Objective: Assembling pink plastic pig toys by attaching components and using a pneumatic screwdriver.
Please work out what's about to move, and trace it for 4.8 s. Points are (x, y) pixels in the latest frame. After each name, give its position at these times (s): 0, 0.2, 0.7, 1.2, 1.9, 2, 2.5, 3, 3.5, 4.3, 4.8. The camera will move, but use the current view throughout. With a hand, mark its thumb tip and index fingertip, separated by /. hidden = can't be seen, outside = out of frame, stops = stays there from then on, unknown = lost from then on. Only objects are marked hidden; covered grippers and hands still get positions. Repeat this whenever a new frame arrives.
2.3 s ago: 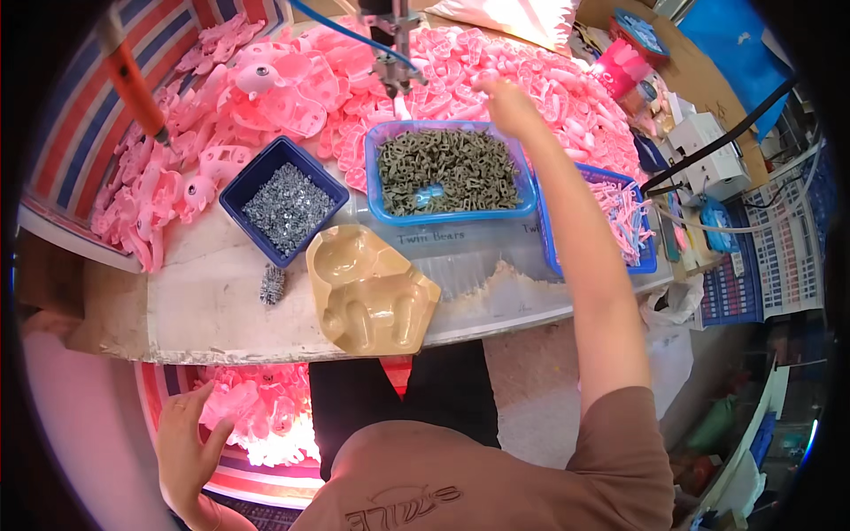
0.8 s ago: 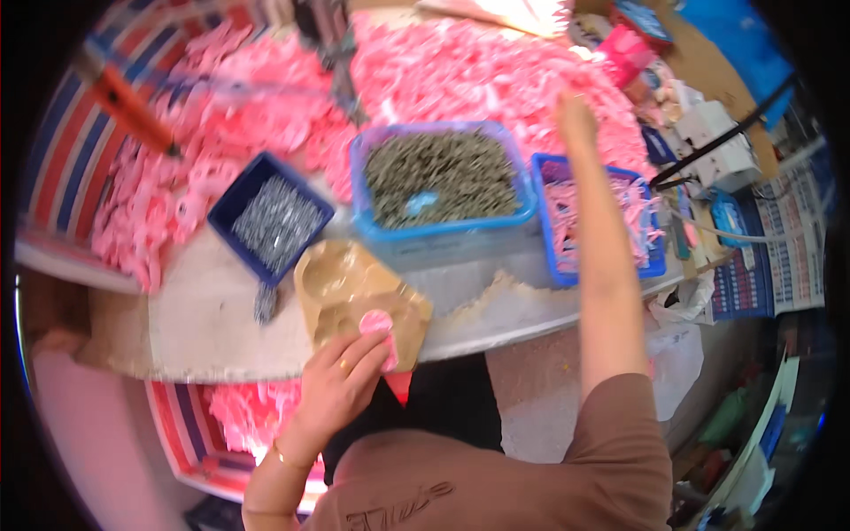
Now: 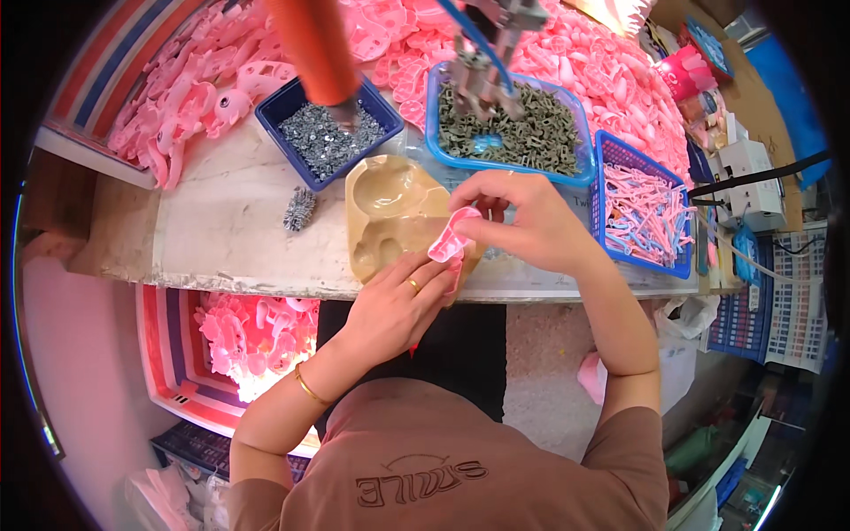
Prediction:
pink toy leg: (453, 235) (429, 234) (395, 275) stops
pink toy body shell: (166, 155) (166, 155) (166, 155) (186, 140) (407, 213) (405, 216) (411, 222) (414, 224) (415, 223) (407, 217) (407, 217)
small olive plastic connector: hidden hidden hidden hidden hidden hidden hidden hidden (512, 133) (402, 209) (410, 229)
left hand: (441, 301)/(451, 273) (433, 313)/(451, 288) (228, 197)/(210, 170) (183, 193)/(187, 182) (358, 285)/(327, 215) (382, 283)/(360, 211) (427, 273)/(426, 209) (429, 268)/(424, 216) (431, 271)/(425, 216) (411, 204)/(416, 203) (415, 213)/(425, 217)
right hand: (461, 228)/(457, 212) (432, 222)/(428, 203) (416, 244)/(412, 222) (415, 249)/(412, 241) (439, 272)/(421, 249) (433, 277)/(415, 252) (459, 271)/(458, 217) (476, 242)/(471, 214) (515, 137)/(521, 139) (587, 188)/(588, 181) (633, 176)/(629, 174)

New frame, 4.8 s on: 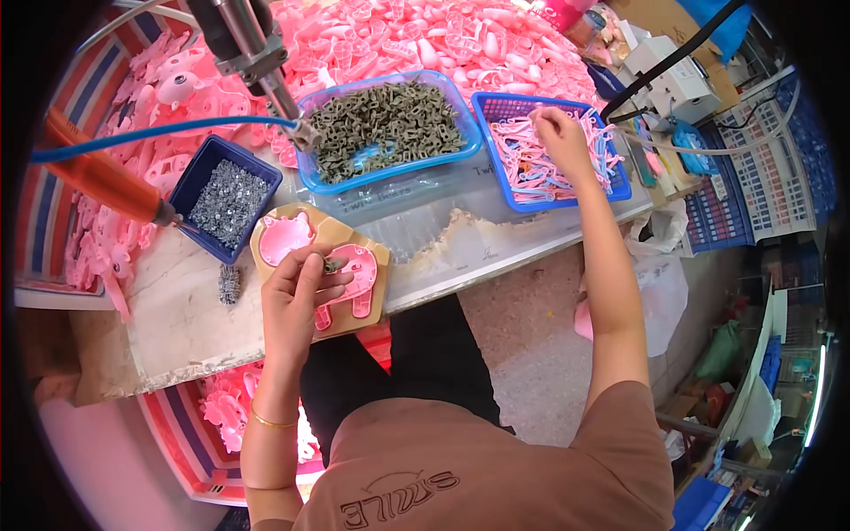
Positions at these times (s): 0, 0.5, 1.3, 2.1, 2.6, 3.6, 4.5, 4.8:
pink toy body shell: (323, 262) (323, 262) (323, 262) (304, 253) (317, 259) (280, 283) stops
small olive plastic connector: (332, 264) (359, 260) (341, 283) (308, 278) (306, 286) stops
thin pink link rod: (537, 117) (389, 245) (358, 283) (335, 282) (323, 281) (305, 288) stops
orange power screwdriver: (104, 177) (104, 177) (104, 177) (104, 177) (124, 169) (172, 156) (228, 131) (248, 133)
left hand: (314, 252)/(329, 251) (346, 249)/(355, 252) (336, 268)/(354, 258) (316, 310)/(314, 289) (320, 316)/(315, 290) (244, 230)/(238, 221) (283, 243)/(279, 236) (307, 265)/(303, 253)
right hand: (533, 122)/(530, 122) (399, 246)/(400, 222) (369, 287)/(351, 269) (328, 288)/(324, 274) (354, 278)/(357, 265) (78, 227)/(99, 145) (177, 212)/(177, 176) (195, 214)/(191, 180)

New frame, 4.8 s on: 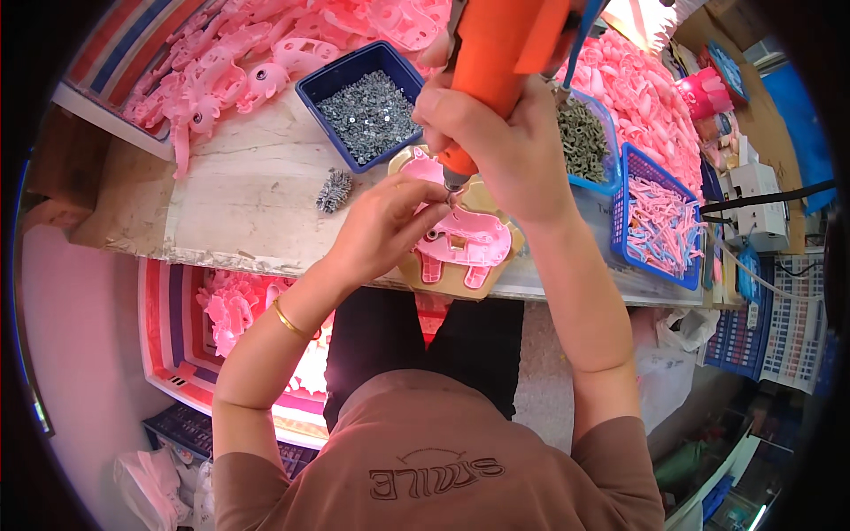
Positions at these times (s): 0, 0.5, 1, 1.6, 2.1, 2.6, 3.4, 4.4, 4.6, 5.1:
pink toy leg: (475, 276) (475, 276) (475, 276) (475, 276) (475, 276) (475, 276) (475, 276) (475, 276) (475, 276) (437, 296)
pink toy leg: (430, 269) (430, 269) hidden hidden hidden hidden hidden hidden hidden (380, 300)
pink toy body shell: (458, 228) (458, 228) (456, 211) (456, 213) (457, 213) (459, 215) (453, 221) (452, 229) (465, 222) (423, 231)
orange power screwdriver: (498, 66) (517, 89) (557, 119) (562, 122) (560, 127) (559, 131) outside stops
black pneumatic screwdriver: (538, 52) (538, 52) (538, 52) (538, 52) (538, 52) (538, 52) (538, 52) (536, 107) (558, 96) (619, 29)
left hand: (444, 214)/(443, 200) (455, 240)/(460, 224) (461, 263)/(471, 244) (459, 263)/(470, 242) (461, 263)/(469, 243) (459, 263)/(467, 243) (439, 266)/(451, 236) (441, 266)/(451, 234) (439, 265)/(451, 235) (369, 286)/(376, 274)
right hand: (423, 100)/(421, 66) (455, 131)/(441, 92) (494, 173)/(496, 138) (498, 168)/(501, 134) unknown

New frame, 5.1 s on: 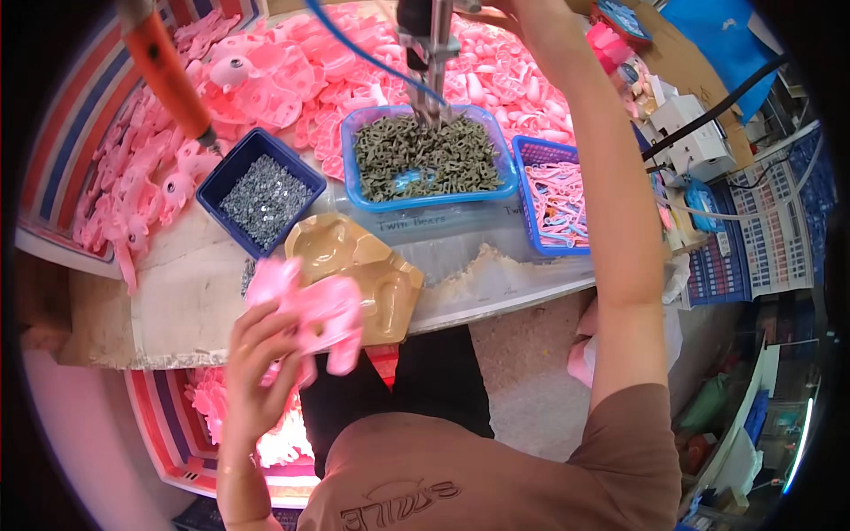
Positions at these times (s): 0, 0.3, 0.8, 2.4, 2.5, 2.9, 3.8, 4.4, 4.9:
black pneumatic screwdriver: (428, 33) (330, 79) stops
pink toy leg: hidden hidden (498, 127) (391, 318) stops
pink toy body shell: (186, 175) (186, 175) (186, 175) (186, 175) (186, 175) (192, 162) (159, 159) (284, 346) (335, 270)
left hand: (297, 358)/(297, 347) (189, 424)/(181, 406) (360, 344)/(374, 301) (250, 303)/(245, 286) (235, 286)/(229, 269) (190, 203)/(188, 186) (180, 184)/(163, 171) (242, 301)/(289, 314) (313, 311)/(293, 275)
right hand: outside (536, 112)/(526, 101) (511, 114)/(503, 114) (341, 307)/(338, 283) (345, 304)/(344, 281) (362, 291)/(367, 281) (362, 288)/(367, 281) (359, 340)/(318, 341) (388, 319)/(359, 292)

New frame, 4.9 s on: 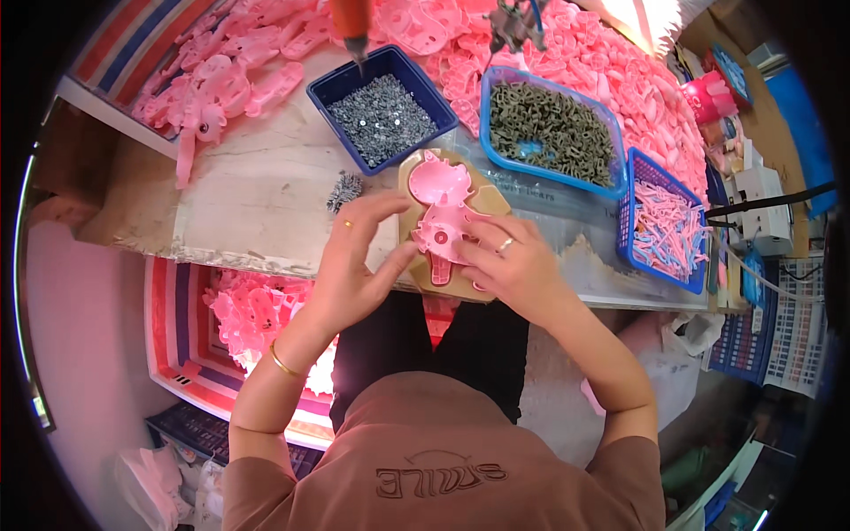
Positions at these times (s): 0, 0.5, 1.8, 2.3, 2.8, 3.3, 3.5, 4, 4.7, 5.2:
pink toy body shell: (448, 212) (467, 222) (472, 220) (472, 221) (458, 208) stops
small olive plastic connector: hidden hidden hidden (559, 152) (525, 226) (515, 227) (511, 223) (515, 252) (487, 262) (479, 263)
thin pink link rod: hidden hidden hidden hidden hidden hidden hidden (533, 262) (500, 271) (494, 269)
left hand: (410, 246)/(402, 203) (468, 273)/(473, 215) (464, 268)/(470, 220) (475, 260)/(478, 213) (519, 215)/(520, 213) (513, 215)/(513, 204) (512, 213)/(509, 200) (514, 241)/(514, 237) (485, 244)/(485, 251) (476, 245)/(474, 251)
right hand: (475, 278)/(459, 242) (494, 273)/(498, 226) (542, 119)/(546, 115) (562, 152)/(564, 149) (575, 233)/(582, 224) (638, 187)/(638, 184) (646, 192)/(653, 184) (535, 265)/(529, 242) (508, 274)/(501, 259) (501, 272)/(496, 260)

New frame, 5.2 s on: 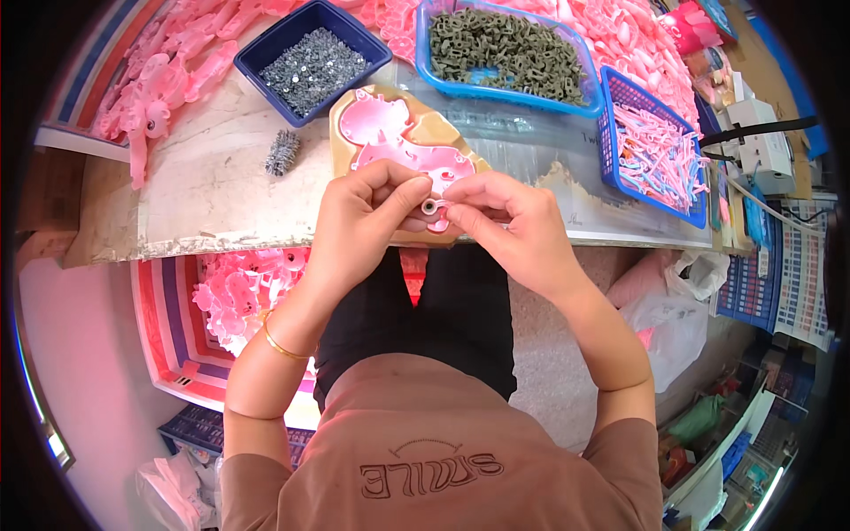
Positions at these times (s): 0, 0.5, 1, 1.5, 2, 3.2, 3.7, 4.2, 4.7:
orange power screwdriver: outside outside outside hidden hidden outside outside outside (513, 12)
pink toy body shell: (398, 146) (398, 146) (384, 143) (397, 153) (402, 152) (410, 159) (410, 159) (405, 146) (410, 145)
small olive plastic connector: (430, 200) (397, 174) (386, 173) (383, 181) (387, 178) (393, 171) (393, 171) hidden hidden
thin pink link rod: (445, 204) (409, 182) (392, 180) (411, 179) (414, 175) (423, 176) (423, 176) hidden hidden
left hand: (422, 181)/(424, 189) (337, 138)/(347, 132) (371, 187)/(374, 169) (385, 213)/(389, 189) (385, 211)/(388, 187) (323, 89)/(328, 87) (368, 105)/(362, 102) (435, 197)/(422, 179) (444, 211)/(436, 174)
right hand: (457, 208)/(450, 195) (419, 183)/(416, 164) (406, 185)/(415, 175) (446, 187)/(443, 168) (441, 182)/(448, 172) outside outside (385, 38)/(377, 16) (422, 72)/(417, 38)

